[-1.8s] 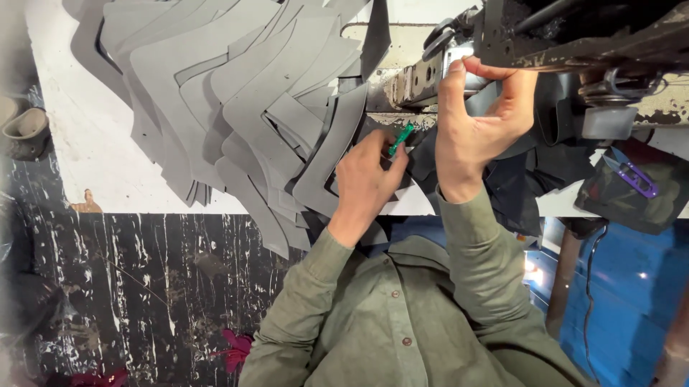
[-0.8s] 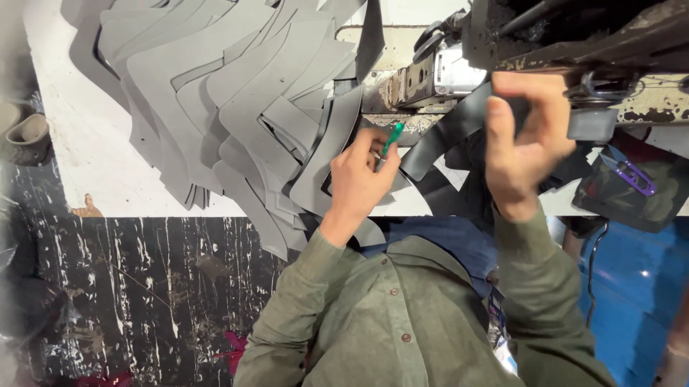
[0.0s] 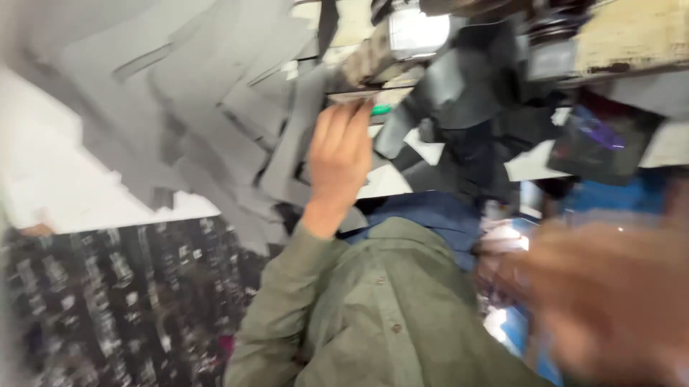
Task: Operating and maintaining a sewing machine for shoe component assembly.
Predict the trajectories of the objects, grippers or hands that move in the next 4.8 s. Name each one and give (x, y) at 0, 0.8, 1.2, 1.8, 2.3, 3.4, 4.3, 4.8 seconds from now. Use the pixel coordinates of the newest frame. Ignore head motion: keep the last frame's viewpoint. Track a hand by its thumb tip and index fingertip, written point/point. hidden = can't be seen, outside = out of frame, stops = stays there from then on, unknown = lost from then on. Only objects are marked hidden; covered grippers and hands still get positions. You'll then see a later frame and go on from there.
green-handled screwdriver: (378, 110) (354, 111) stops
purple thread snips: (596, 129) (414, 163) (343, 62) (339, 61) (336, 57) (334, 60) (331, 36) (352, 52)
left hand: (363, 125)/(369, 101) (417, 162)/(411, 123) (343, 73)/(343, 52) (340, 75)/(345, 49) (339, 67)/(343, 45) (335, 73)/(340, 47) (335, 46)/(335, 37) (354, 73)/(350, 55)

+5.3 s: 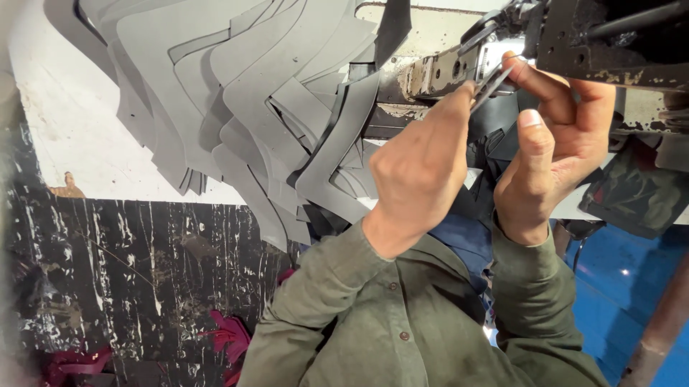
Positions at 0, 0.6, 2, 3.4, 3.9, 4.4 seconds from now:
purple thread snips: (482, 91) (451, 50) (471, 80) hidden hidden (426, 165)
left hand: (457, 111)/(466, 90) (452, 61)/(428, 52) (468, 92)/(447, 93) (440, 176)/(434, 144) (443, 174)/(434, 140) (498, 57)/(501, 36)
right hand: (527, 117)/(566, 66) (543, 97)/(597, 46) (541, 127)/(620, 47) (494, 65)/(503, 78) (499, 64)/(507, 61) (556, 93)/(556, 82)

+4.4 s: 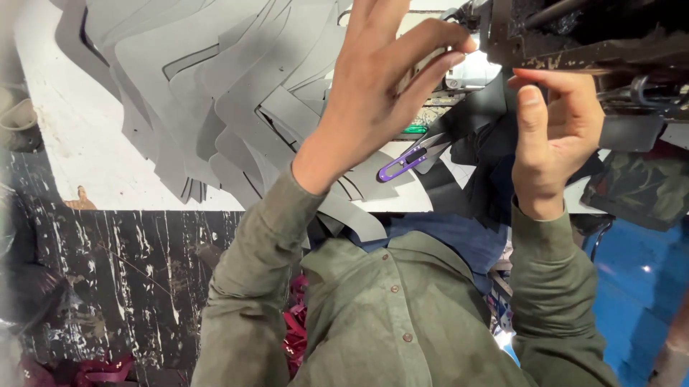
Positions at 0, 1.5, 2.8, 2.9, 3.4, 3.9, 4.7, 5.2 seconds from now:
green-handled screwdriver: (412, 129) (412, 129) (412, 129) (412, 129) (412, 129) (412, 129) (526, 117) (587, 126)
left hand: (455, 56)/(452, 38) (456, 65)/(428, 15) (465, 60)/(441, 25) (465, 61)/(445, 32) (422, 98)/(411, 66) (403, 159)/(403, 144) (488, 133)/(493, 103) (432, 139)/(453, 144)
right hand: (525, 86)/(527, 76) (523, 91)/(533, 72) (491, 63)/(490, 56) (493, 63)/(495, 55) (535, 82)/(537, 64) (560, 109)/(524, 118) (547, 131)/(530, 113) (594, 97)/(621, 41)

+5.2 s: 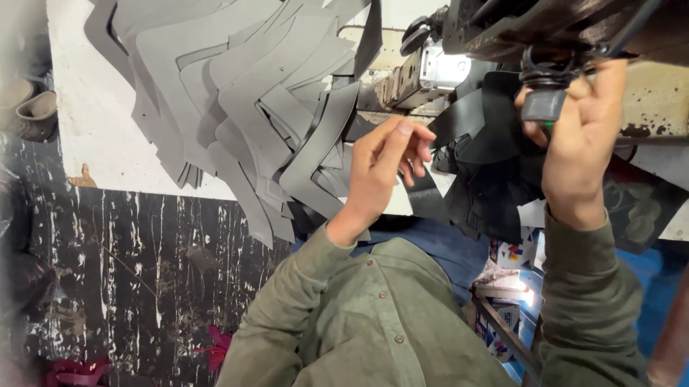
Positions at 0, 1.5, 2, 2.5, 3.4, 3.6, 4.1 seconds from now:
green-handled screwdriver: (547, 126) hidden hidden hidden hidden (395, 142) hidden
silver bobbin cover plate: (449, 68) (459, 67) (493, 109) (445, 78) (450, 71) (449, 73) (438, 99)
left hand: (410, 130)/(429, 137) (445, 134)/(445, 113) (453, 142)/(449, 114) (410, 90)/(423, 71) (422, 66)/(424, 70) (420, 63)/(422, 72) (403, 109)/(413, 105)
right hand: (549, 97)/(570, 51) (475, 58)/(478, 70) (512, 103)/(515, 114) (467, 87)/(462, 71) (471, 75)/(472, 74) (470, 73)/(473, 75) (455, 103)/(462, 88)

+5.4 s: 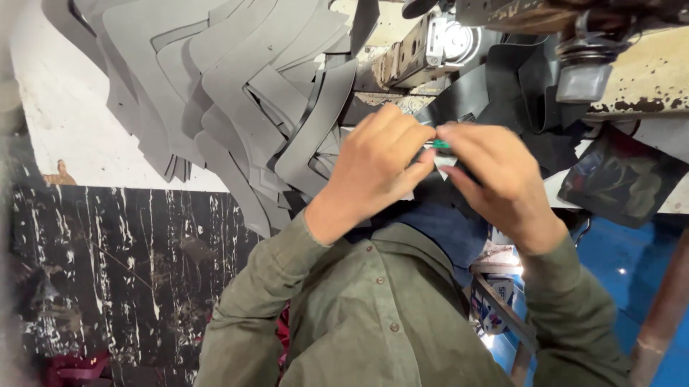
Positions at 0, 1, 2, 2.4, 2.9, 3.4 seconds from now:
green-handled screwdriver: (438, 143) hidden hidden hidden hidden (530, 44)
left hand: (423, 151)/(419, 138) (487, 39)/(508, 62) (480, 35)/(511, 53) (484, 36)/(513, 56) (503, 47)/(521, 51) (499, 47)/(517, 53)
right hand: (452, 163)/(457, 122) (542, 59)/(538, 56) (556, 43)/(552, 35) (559, 46)/(553, 41) (564, 44)/(592, 12) (553, 41)/(547, 38)

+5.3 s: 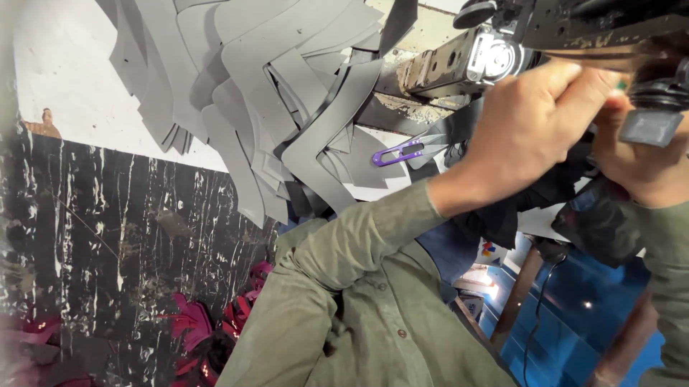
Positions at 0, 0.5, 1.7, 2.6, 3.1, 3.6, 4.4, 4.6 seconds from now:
green-handled screwdriver: hidden (647, 203) hidden hidden hidden hidden hidden (615, 183)
purple thread snips: (403, 153) (403, 153) (441, 119) (381, 148) (362, 150) (376, 152) (386, 156) (392, 159)
silver bobbin cover plate: hidden hidden hidden (588, 121) (591, 72) (535, 68) (526, 72) (508, 60)
left hand: (606, 76)/(613, 99) (495, 192)/(473, 193) (473, 123)/(492, 98) (438, 138)/(451, 148) (401, 139)/(397, 147) (420, 142)/(421, 149) (423, 149)/(427, 154) (428, 152)/(431, 158)

